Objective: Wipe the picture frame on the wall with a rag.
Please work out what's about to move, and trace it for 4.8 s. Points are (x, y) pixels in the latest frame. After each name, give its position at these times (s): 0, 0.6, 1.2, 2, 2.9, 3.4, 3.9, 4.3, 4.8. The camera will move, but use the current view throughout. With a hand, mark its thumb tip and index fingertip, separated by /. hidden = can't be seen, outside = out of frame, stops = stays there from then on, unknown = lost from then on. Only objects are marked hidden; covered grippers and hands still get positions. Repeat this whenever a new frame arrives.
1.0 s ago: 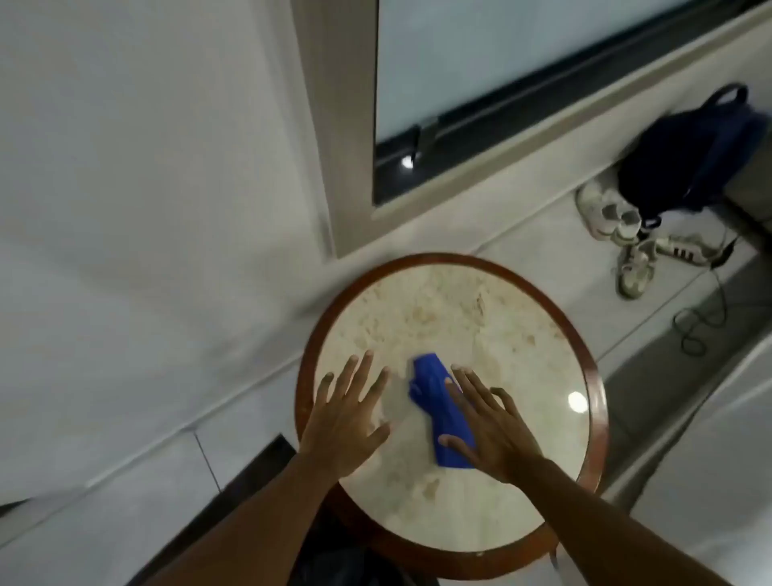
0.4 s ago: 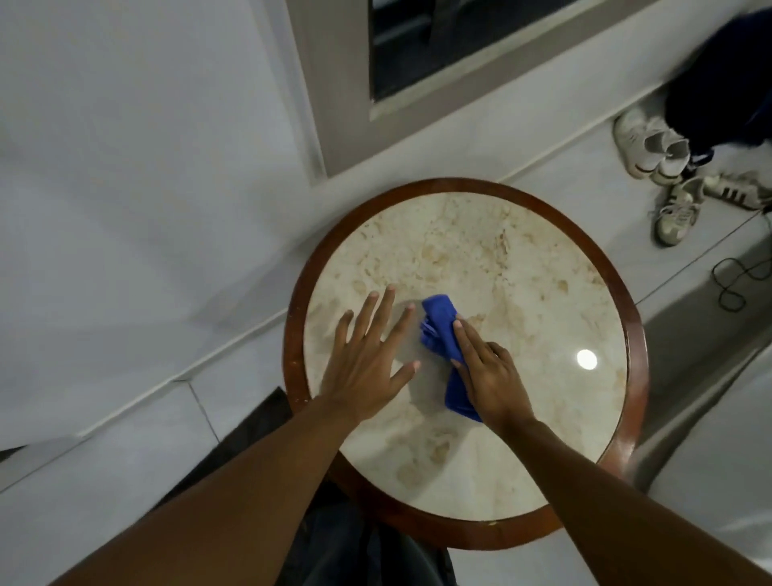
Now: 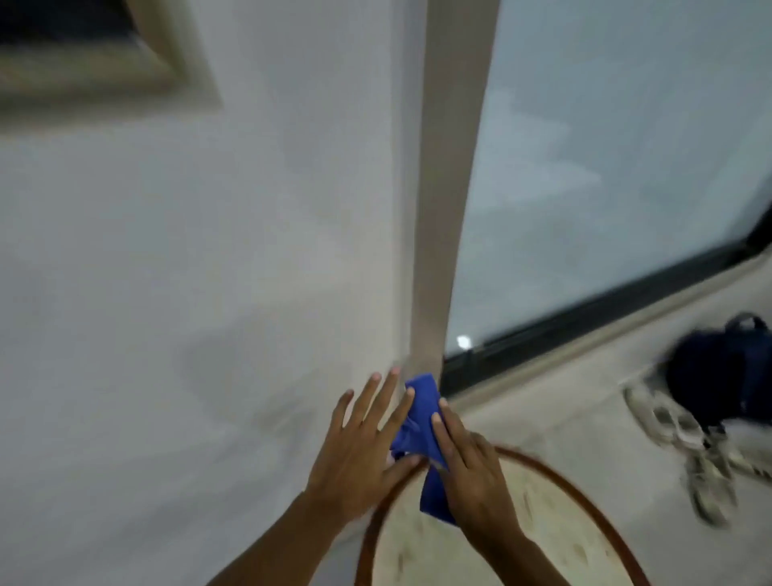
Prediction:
blue rag: (425, 445) outside hidden hidden hidden outside hidden outside hidden
left hand: (420, 451)/(406, 388) outside outside outside outside outside outside outside outside
right hand: (426, 480)/(435, 414) outside unknown

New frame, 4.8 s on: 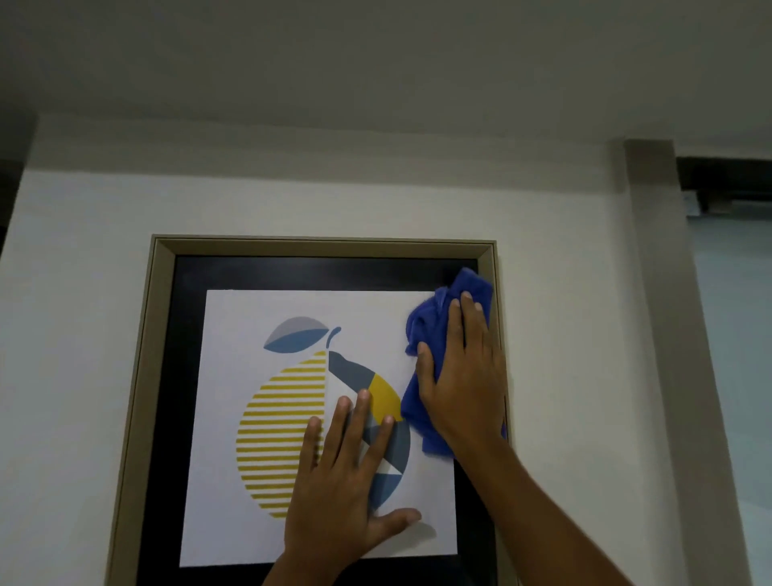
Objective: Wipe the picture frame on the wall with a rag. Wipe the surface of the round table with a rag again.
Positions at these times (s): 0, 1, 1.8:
blue rag: (446, 360) (462, 507) hidden
right hand: (426, 345)/(461, 305) (442, 504)/(468, 446) unknown

